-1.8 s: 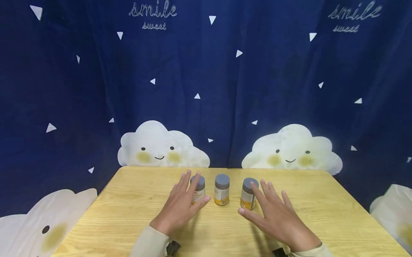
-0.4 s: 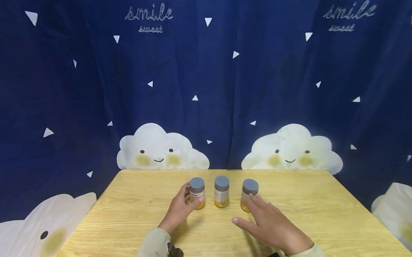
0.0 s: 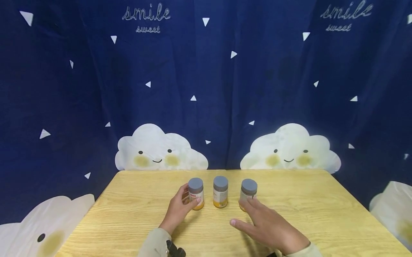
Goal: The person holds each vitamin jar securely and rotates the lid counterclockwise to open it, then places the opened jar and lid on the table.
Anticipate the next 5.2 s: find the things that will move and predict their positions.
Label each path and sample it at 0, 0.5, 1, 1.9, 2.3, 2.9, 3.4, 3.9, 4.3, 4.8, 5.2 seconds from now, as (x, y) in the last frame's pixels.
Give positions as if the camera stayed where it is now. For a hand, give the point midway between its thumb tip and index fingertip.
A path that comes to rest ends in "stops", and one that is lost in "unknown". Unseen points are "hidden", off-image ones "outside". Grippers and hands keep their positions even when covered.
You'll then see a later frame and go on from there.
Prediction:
vitamin jar with white and yellow label: (196, 196) (197, 196) (198, 199) (213, 215) (216, 220) (219, 227) stops
gray jar lid with orange inside: (196, 184) (195, 184) (198, 187) (219, 203) (228, 210) (232, 215) (232, 216) (233, 217) (232, 219) stops
left hand: (197, 189) (198, 193) (200, 195) (215, 211) (220, 217) (225, 225) stops
right hand: (237, 210) (233, 210) (231, 215) (231, 214) (229, 214) (231, 217) (230, 218) (231, 218) (229, 221) (230, 212) (232, 216)

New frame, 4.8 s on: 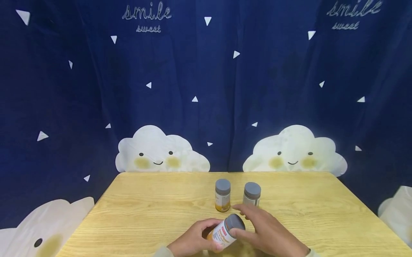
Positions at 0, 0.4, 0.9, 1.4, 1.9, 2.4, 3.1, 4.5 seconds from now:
right hand: (233, 218) (235, 221) (231, 225) (233, 230) (237, 219) (234, 225) (233, 225) (237, 227)

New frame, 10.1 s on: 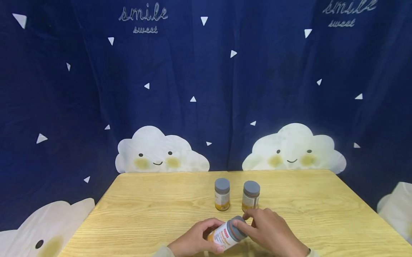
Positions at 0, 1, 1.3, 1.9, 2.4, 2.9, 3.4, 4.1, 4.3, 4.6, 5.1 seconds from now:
vitamin jar with white and yellow label: (223, 236) (223, 236) (223, 236) (223, 236) (223, 236) (223, 235) (223, 236) (223, 236) (224, 235) (224, 235) (219, 226)
gray jar lid with orange inside: (238, 227) (237, 227) (237, 227) (238, 227) (238, 228) (238, 227) (237, 226) (239, 228) (239, 228) (242, 226) (248, 224)
left hand: (226, 235) (226, 236) (226, 236) (226, 235) (226, 236) (227, 235) (226, 236) (226, 235) (226, 235) (226, 235) (222, 222)
right hand: (238, 223) (236, 221) (238, 224) (234, 228) (236, 230) (237, 225) (236, 228) (235, 233) (236, 233) (239, 230) (245, 225)

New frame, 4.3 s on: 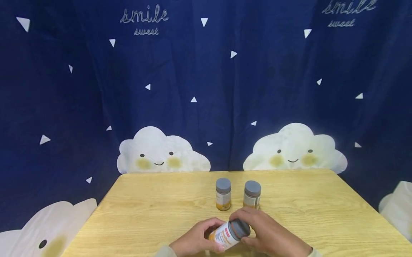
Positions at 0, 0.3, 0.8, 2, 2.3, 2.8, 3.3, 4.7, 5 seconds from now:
vitamin jar with white and yellow label: (225, 235) (225, 235) (220, 225) (197, 199) (195, 198) (195, 199) (193, 197) stops
gray jar lid with orange inside: (240, 228) (243, 226) (249, 223) (254, 233) stops
left hand: (227, 235) (227, 235) (223, 222) (201, 198) (199, 197) (198, 197) (195, 195) (190, 196) (199, 201)
right hand: (237, 232) (240, 229) (245, 224) (252, 235) (254, 237) stops

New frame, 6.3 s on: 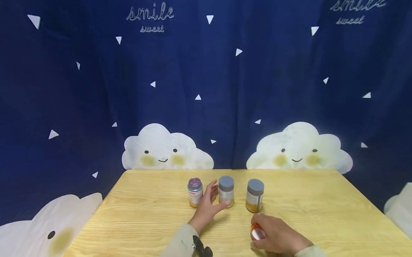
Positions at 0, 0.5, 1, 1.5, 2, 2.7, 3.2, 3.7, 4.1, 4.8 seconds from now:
vitamin jar with gray lid: (226, 192) (226, 191) (226, 191) (226, 191) (228, 192) (230, 205) (228, 217) (231, 229) stops
left hand: (224, 191) (227, 192) (228, 194) (228, 194) (229, 194) (231, 209) (230, 221) (229, 232) stops
right hand: (253, 236) (253, 236) (254, 236) (253, 235) (253, 235) (253, 233) (254, 232) (247, 226) (241, 222) (238, 223)

